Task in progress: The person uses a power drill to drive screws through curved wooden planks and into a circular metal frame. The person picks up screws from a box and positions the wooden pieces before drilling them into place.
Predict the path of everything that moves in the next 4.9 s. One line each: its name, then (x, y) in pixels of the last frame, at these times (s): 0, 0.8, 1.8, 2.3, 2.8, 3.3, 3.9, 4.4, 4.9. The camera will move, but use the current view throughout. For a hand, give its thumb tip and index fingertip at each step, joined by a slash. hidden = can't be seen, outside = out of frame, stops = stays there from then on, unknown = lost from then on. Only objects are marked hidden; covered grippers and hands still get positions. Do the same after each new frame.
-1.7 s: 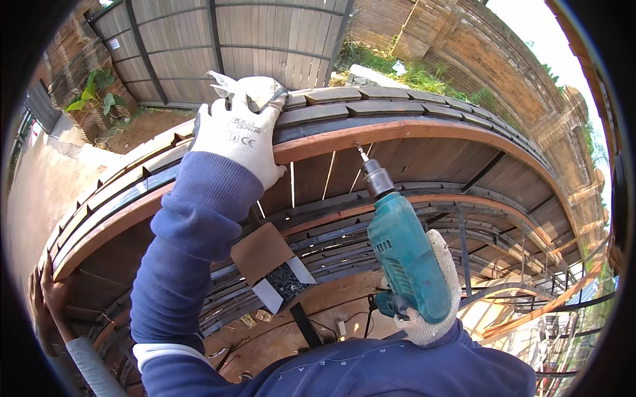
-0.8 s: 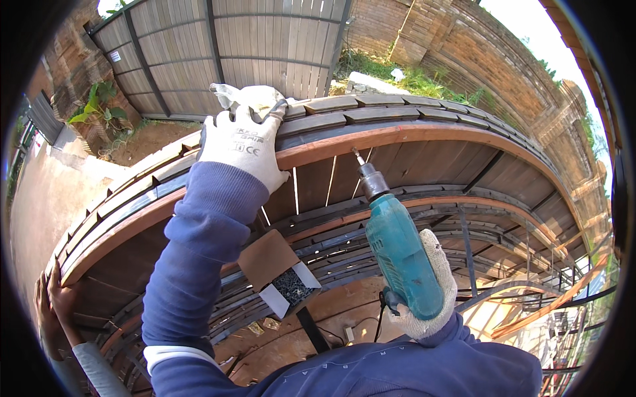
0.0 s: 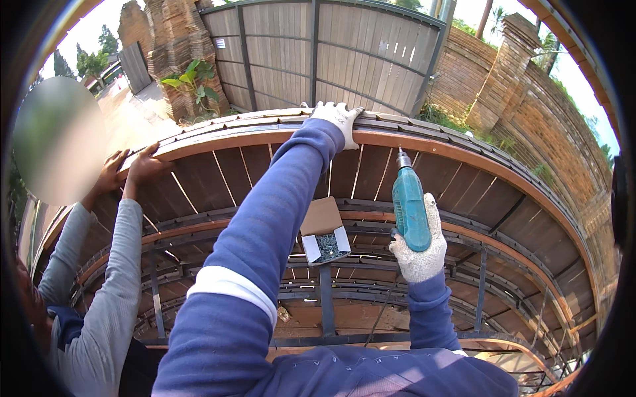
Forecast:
teal power drill: (409, 205) (298, 310) (270, 334) (269, 331) (269, 333) (265, 339) (315, 323) (418, 305) (427, 307)
left hand: (355, 146)/(356, 111) (260, 290)/(276, 280) (247, 312)/(248, 308) (246, 310)/(248, 305) (244, 313)/(246, 309) (238, 319)/(242, 314) (281, 303)/(290, 297) (362, 278)/(358, 267) (320, 249)/(319, 237)
right hand: (395, 238)/(427, 196) (331, 345)/(306, 294) outside outside outside (368, 333)/(362, 317) (366, 358)/(359, 312) (417, 338)/(411, 315) (421, 333)/(421, 315)

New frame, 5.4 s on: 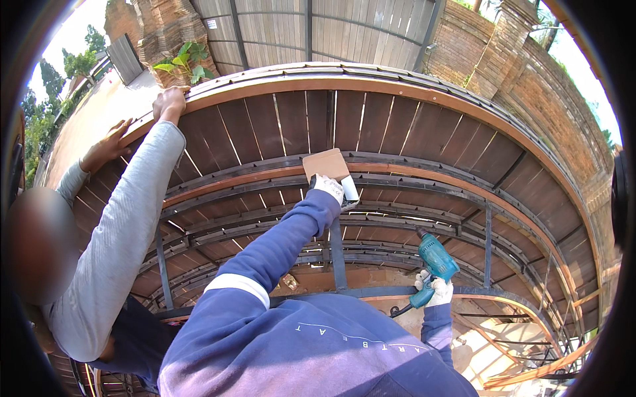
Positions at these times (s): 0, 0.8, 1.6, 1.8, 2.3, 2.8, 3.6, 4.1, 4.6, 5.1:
teal power drill: (437, 258) (436, 257) (435, 258) (435, 257) (434, 257) (432, 256) (395, 251) (370, 255) (323, 258) (270, 191)
small metal screw: hidden hidden hidden hidden hidden hidden hidden (277, 177) (265, 166) (271, 108)
left hand: (333, 200)/(331, 195) (326, 189)/(326, 191) (323, 284)/(328, 276) (318, 285)/(329, 280) (319, 283)/(326, 280) (312, 284)/(319, 274) (274, 188)/(287, 180) (254, 178)/(273, 166) (248, 161)/(267, 155) (262, 111)/(274, 106)
right hand: (433, 281)/(433, 267) (432, 281)/(432, 266) (433, 281)/(434, 266) (434, 281)/(434, 267) (432, 278)/(430, 264) (432, 276)/(429, 264) (407, 306)/(397, 262) (387, 318)/(378, 256) (319, 318)/(348, 256) (289, 234)/(296, 185)

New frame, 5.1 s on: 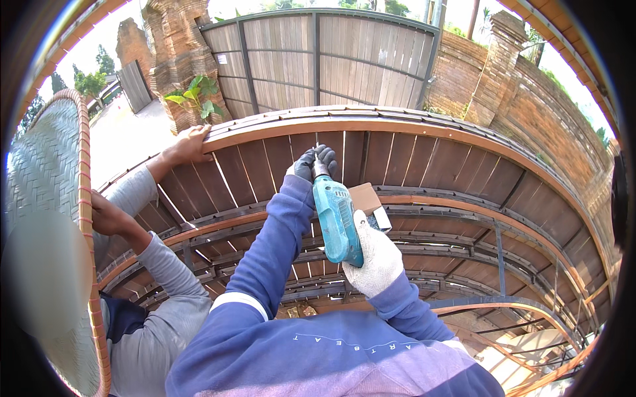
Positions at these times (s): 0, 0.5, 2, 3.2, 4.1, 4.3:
teal power drill: (336, 218) (325, 193) (330, 192) (317, 197) (318, 192) (318, 192)
small metal screw: (317, 146) (309, 140) (305, 133) (307, 134) (310, 137) (312, 136)
left hand: (309, 148)/(320, 144) (303, 134)/(314, 131) (320, 171)/(331, 170) (308, 178)/(329, 170) (306, 176)/(332, 166) (304, 175)/(330, 164)
right hand: (350, 255)/(362, 212) (337, 228)/(346, 189) (339, 233)/(346, 179) (321, 245)/(329, 197) (323, 233)/(325, 189) (322, 235)/(324, 195)

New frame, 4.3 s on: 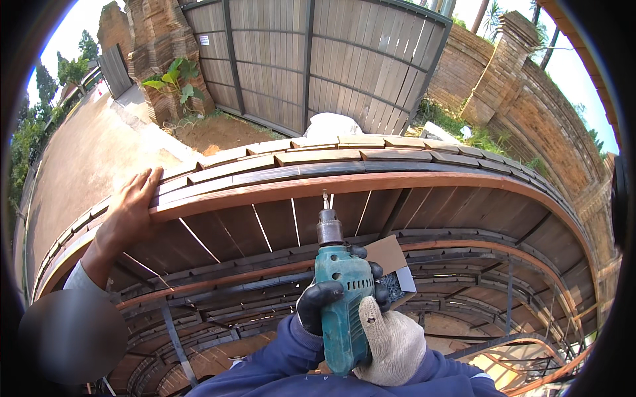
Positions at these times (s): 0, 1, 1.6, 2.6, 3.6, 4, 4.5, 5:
teal power drill: (344, 303) (334, 325) (354, 371) (332, 396) (332, 392) stops
left hand: (324, 288)/(358, 250) (309, 282)/(343, 288) (353, 342)/(347, 343) outside/(344, 393) (349, 392)/(346, 388) stops
right hand: (348, 353)/(353, 308) (346, 363)/(332, 335) (368, 381)/(349, 373) (377, 281)/(375, 274) (390, 270)/(383, 264) (393, 272)/(384, 266) (394, 272)/(386, 260) (394, 269)/(388, 255)

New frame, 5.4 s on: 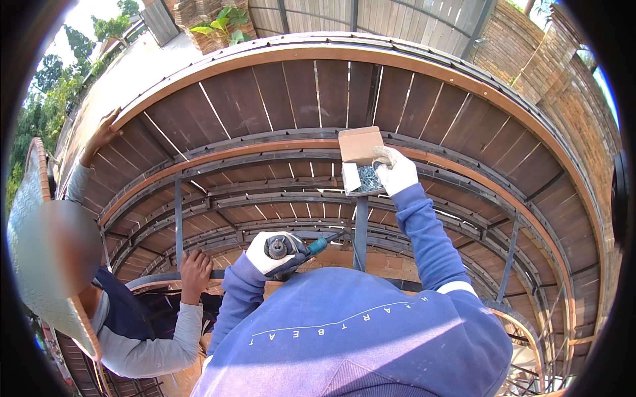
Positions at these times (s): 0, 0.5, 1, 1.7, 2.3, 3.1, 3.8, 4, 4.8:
teal power drill: (285, 252) (289, 246) (295, 249) (298, 249) (274, 254) (182, 208) (171, 159) stops
small metal screw: hidden hidden (284, 248) (287, 252) (248, 194) (145, 124) (157, 99) stops
left hand: (299, 260)/(296, 255) (310, 254)/(304, 251) (313, 259)/(311, 250) (315, 259)/(313, 250) (279, 233)/(279, 231) (149, 181)/(183, 159) (157, 128)/(183, 121) stops
right hand: (382, 169)/(376, 150) (343, 205)/(325, 174) (307, 244)/(272, 217) (307, 248)/(274, 219) (330, 277)/(311, 240) (211, 248)/(206, 208) (183, 196)/(180, 165) (181, 192)/(178, 164) (174, 188)/(175, 160)

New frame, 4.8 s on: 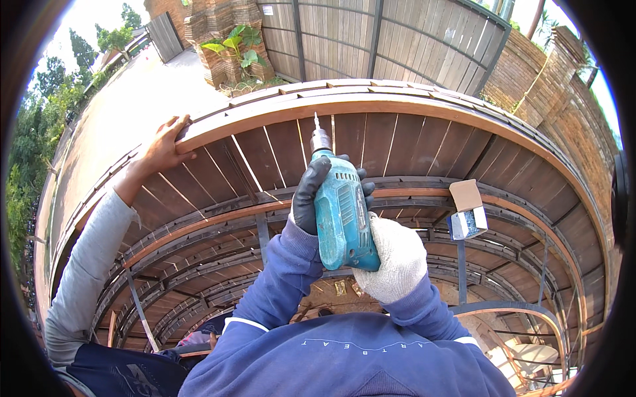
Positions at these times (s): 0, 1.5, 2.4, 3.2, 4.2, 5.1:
teal power drill: (341, 210) (336, 212) (338, 210) (335, 205) (333, 203) (332, 192)
right hand: (356, 253)/(368, 220) (352, 257)/(362, 221) (348, 261)/(356, 234) (351, 258)/(352, 235) (353, 259)/(350, 235) (350, 244)/(359, 216)

